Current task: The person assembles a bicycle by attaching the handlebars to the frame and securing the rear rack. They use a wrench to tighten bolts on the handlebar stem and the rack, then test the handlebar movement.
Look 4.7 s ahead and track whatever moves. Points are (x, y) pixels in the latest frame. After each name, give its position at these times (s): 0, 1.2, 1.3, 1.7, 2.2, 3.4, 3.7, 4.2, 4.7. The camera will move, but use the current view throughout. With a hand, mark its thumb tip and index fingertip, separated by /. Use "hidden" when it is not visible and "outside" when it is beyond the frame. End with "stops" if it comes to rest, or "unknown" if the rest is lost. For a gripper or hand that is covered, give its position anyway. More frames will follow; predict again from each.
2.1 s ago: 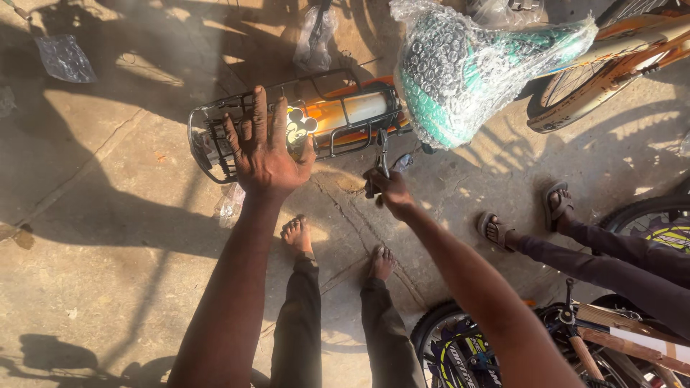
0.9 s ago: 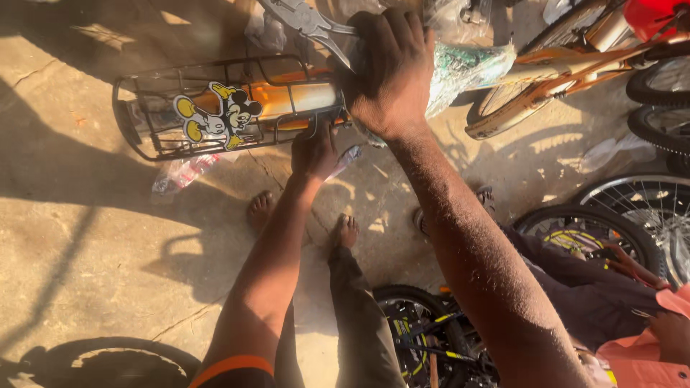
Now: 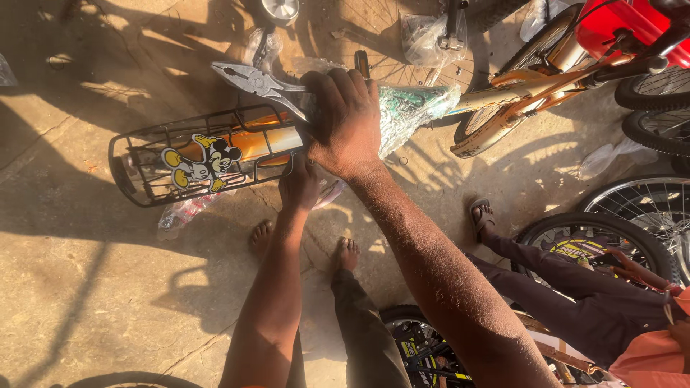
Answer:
orange child's bicycle with red basket: (442, 106) (441, 117) (436, 126) (445, 129) (494, 101) (539, 59) (566, 54) (562, 52) (537, 51)
metal pliers: (270, 86) (297, 62) (337, 52) (448, 194) (591, 95) (606, 30) (500, 38) (508, 69) (494, 85)
left hand: (313, 152)/(309, 149) (303, 235)/(301, 219) (279, 265)/(274, 257) (217, 303)/(213, 305) outside outside outside outside outside/(401, 14)
right hand: (293, 117)/(308, 80) (303, 96)/(318, 66) (324, 94)/(331, 75) (429, 205)/(425, 195) (626, 78)/(598, 69) (619, 40)/(562, 35) (556, 26)/(496, 26) (522, 54)/(473, 54) (500, 57)/(489, 56)

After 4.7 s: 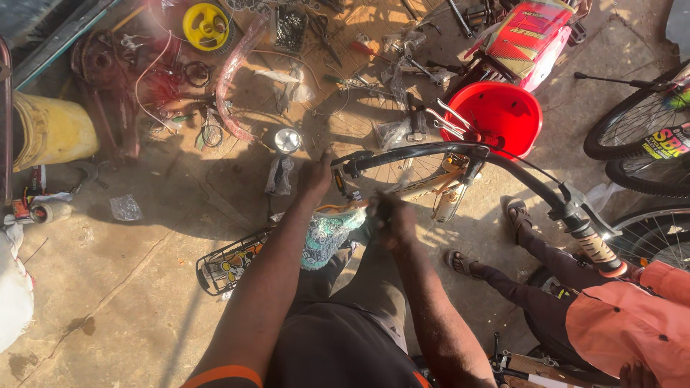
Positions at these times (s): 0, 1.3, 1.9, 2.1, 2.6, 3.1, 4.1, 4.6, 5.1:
orange child's bicycle with red basket: (388, 196) (390, 211) (390, 211) (390, 211) (390, 211) (399, 218) (451, 214) (431, 214) (413, 212)
metal pliers: (384, 207) (445, 196) (458, 217) (337, 218) (427, 234) (535, 247) (684, 280) (662, 254) (675, 232)
left hand: (330, 144)/(329, 173) (286, 143)/(286, 147) (277, 144)/(280, 158) (278, 147)/(287, 163) (337, 176)/(331, 177) (361, 160)/(355, 158) (455, 180)/(450, 174) (428, 168)/(423, 164) (404, 162)/(396, 159)
right hand: (383, 192)/(377, 192) (434, 192)/(420, 198) (413, 186)/(403, 195) (330, 211)/(330, 219) (410, 234)/(410, 244) (502, 231)/(508, 221) (668, 260)/(666, 258) (671, 248)/(679, 255) outside

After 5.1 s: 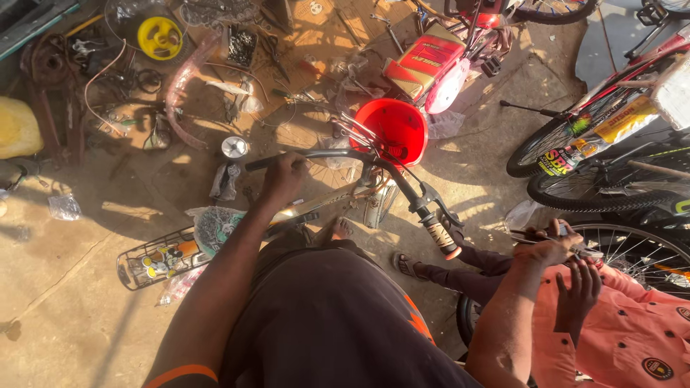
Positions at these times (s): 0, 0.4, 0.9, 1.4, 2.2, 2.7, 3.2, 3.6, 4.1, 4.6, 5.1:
orange child's bicycle with red basket: (307, 207) (307, 204) (312, 205) (305, 212) (251, 220) (273, 202) (275, 200) (277, 195) (280, 193) (276, 195) (264, 201)
metal pliers: (544, 235) (543, 245) (554, 251) (576, 223) (316, 189) (277, 174) (275, 150) (277, 151) (275, 149) (276, 163) (263, 154)
black brake lever: (582, 250) (560, 246) (568, 253) (535, 209) (290, 165) (254, 178) (235, 175) (248, 171) (250, 171) (234, 161) (228, 161)
left hand: (306, 163)/(303, 161) (305, 155)/(305, 154) (297, 162)/(295, 160) (311, 160)/(309, 146) (263, 172)/(276, 163) (241, 168)/(244, 159) (236, 158)/(242, 158) (251, 153)/(253, 154) (259, 150)/(257, 151) (240, 164)/(235, 154) (244, 167)/(239, 149)
right hand: (588, 233)/(567, 219) (565, 248)/(550, 246) (564, 240)/(562, 246) (558, 209)/(546, 199) (308, 149)/(293, 156) (261, 166)/(257, 167) (273, 153)/(278, 155) (275, 159)/(277, 157) (274, 160)/(274, 154) (269, 179)/(264, 170) (260, 170)/(249, 157)

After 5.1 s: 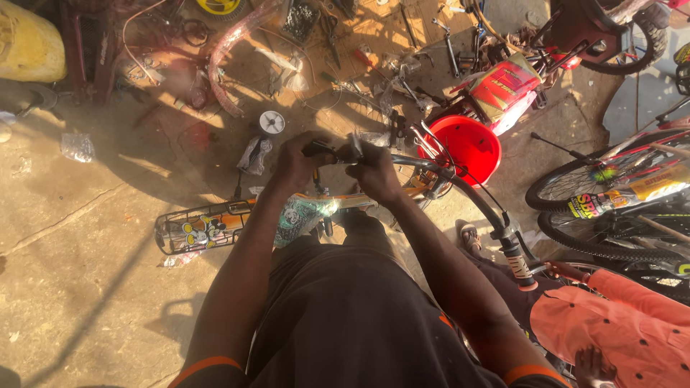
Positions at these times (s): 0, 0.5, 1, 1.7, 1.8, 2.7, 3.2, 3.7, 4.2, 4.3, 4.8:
metal pliers: (356, 151) (357, 151) (371, 159) (357, 165) (368, 167) (329, 192) (327, 188) (327, 185) (328, 181) (327, 182) (337, 205)
black brake lever: (321, 151) (315, 154) (315, 147) (316, 153) (314, 154) (313, 161) (317, 153) (316, 157) (321, 155) (321, 154) (304, 172)
left hand: (332, 160)/(330, 140) (329, 157)/(323, 145) (324, 147)/(320, 141) (323, 148)/(320, 143) (322, 149)/(318, 144) (317, 162)/(318, 154) (316, 145)/(320, 140) (325, 144)/(322, 140) (336, 141)/(332, 135) (337, 142)/(333, 136) (311, 160)/(308, 162)
right hand: (349, 167)/(341, 151) (354, 169)/(348, 147) (350, 165)/(347, 145) (344, 175)/(340, 152) (348, 171)/(345, 150) (333, 162)/(326, 157) (332, 160)/(323, 154) (334, 164)/(322, 155) (327, 163)/(323, 157) (328, 164)/(324, 155) (333, 185)/(330, 184)

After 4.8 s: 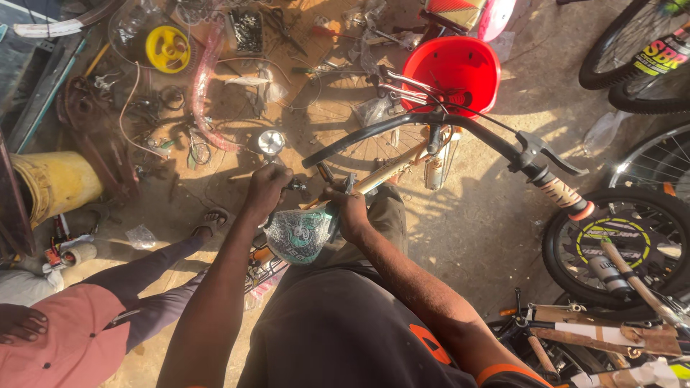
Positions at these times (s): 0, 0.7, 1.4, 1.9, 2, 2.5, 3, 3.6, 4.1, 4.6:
metal pliers: (341, 203) (402, 187) (420, 190) (380, 207) (373, 209) (370, 212) (378, 201) (351, 214) (334, 216) (334, 202)
black brake lever: (293, 186) (373, 157) (391, 166) (342, 181) (331, 183) (333, 180) (349, 176) (325, 190) (300, 195) (305, 180)
left hand: (293, 172)/(293, 174) (388, 169)/(379, 148) (408, 178)/(403, 160) (355, 189)/(352, 174) (345, 189)/(343, 179) (347, 190)/(344, 179) (366, 188)/(359, 176) (338, 198)/(333, 186) (305, 194)/(306, 187) (312, 171)/(314, 168)
right hand: (326, 185)/(324, 185) (407, 151)/(394, 145) (416, 159)/(404, 171) (369, 189)/(363, 195) (359, 194)/(353, 194) (373, 188)/(365, 179) (380, 179)/(370, 169) (352, 186)/(345, 184) (333, 195)/(324, 189) (317, 180)/(319, 169)

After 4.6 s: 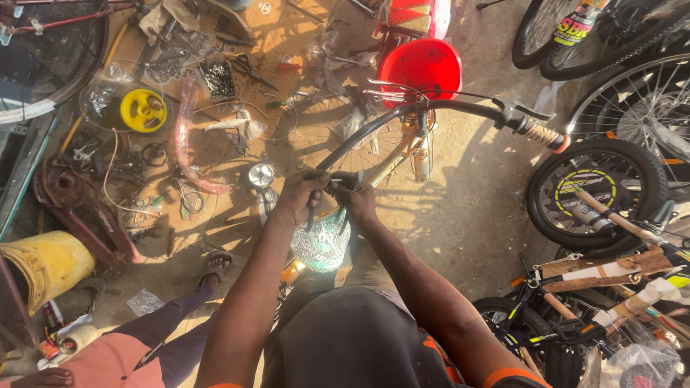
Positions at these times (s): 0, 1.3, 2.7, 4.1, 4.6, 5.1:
metal pliers: (351, 199) (332, 178) (345, 180) (365, 199) (358, 182) (331, 219)
black brake lever: (320, 185) (309, 155) (325, 148) (332, 148) stops
left hand: (326, 175)/(325, 174) (319, 143)/(318, 143) (336, 145)/(320, 132) (339, 153)/(336, 138) (342, 151)/(339, 142) (341, 151)/(339, 145)
right hand: (332, 183)/(330, 174) (328, 154)/(324, 152) (339, 157)/(340, 154) (376, 161)/(369, 169) (359, 146)/(357, 153) (333, 213)/(326, 210)

